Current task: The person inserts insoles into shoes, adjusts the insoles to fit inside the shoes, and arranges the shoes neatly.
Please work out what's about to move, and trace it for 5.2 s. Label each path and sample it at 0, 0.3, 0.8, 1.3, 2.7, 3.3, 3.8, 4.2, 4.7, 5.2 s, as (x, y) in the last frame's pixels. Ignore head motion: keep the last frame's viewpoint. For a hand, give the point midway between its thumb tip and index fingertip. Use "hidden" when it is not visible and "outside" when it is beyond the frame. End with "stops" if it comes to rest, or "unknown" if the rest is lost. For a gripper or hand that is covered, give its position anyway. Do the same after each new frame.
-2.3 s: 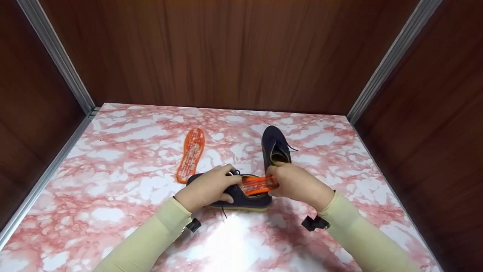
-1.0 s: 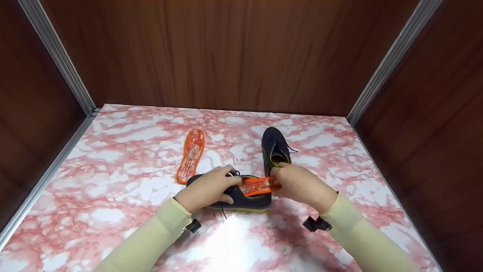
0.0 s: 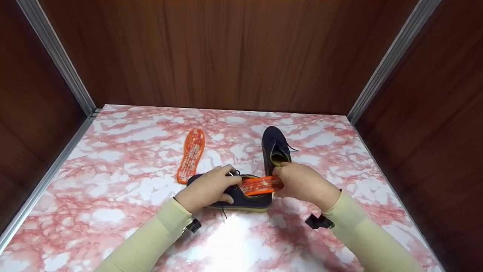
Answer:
right hand: (281, 188) (282, 186) (281, 187) (277, 188) (273, 187) (271, 188) (268, 189) (268, 188) (267, 188) (270, 184)

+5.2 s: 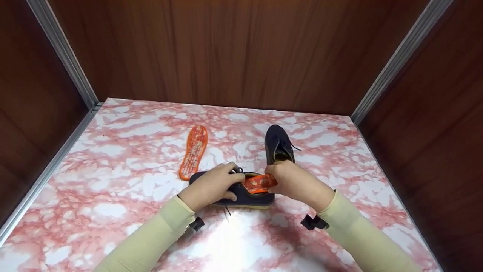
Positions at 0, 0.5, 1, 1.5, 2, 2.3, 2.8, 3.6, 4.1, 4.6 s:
right hand: (273, 183) (271, 184) (266, 185) (263, 184) (260, 184) (259, 182) (259, 189) (252, 198) stops

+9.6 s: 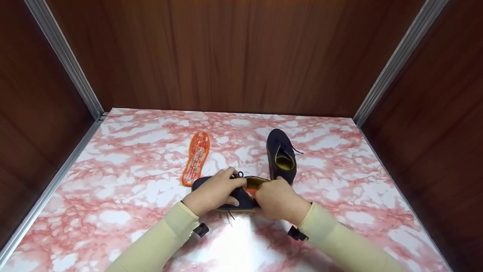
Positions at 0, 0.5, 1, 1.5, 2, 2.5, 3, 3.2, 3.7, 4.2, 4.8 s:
orange patterned insole: (251, 192) (250, 191) (251, 192) (253, 193) (254, 192) (254, 194) (256, 195) (257, 195) (253, 200) (243, 205) (230, 208)
right hand: (263, 203) (260, 204) (253, 191) (261, 178) (262, 177) (262, 181) (273, 173) (274, 176) (277, 179) (276, 181) (273, 181)

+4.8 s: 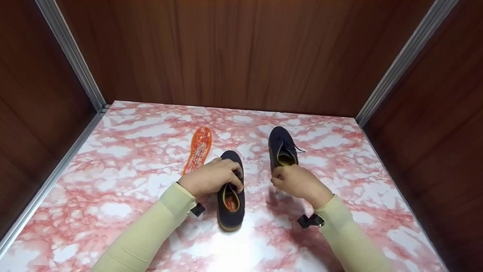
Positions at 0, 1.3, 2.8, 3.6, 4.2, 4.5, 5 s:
navy lace-up shoe: (231, 190) (230, 187) (225, 157) (221, 150) stops
orange patterned insole: (231, 203) (233, 205) (229, 163) (226, 156) (224, 157) stops
left hand: (241, 186) (243, 209) (238, 170) (234, 162) (237, 157) (227, 153) (211, 174)

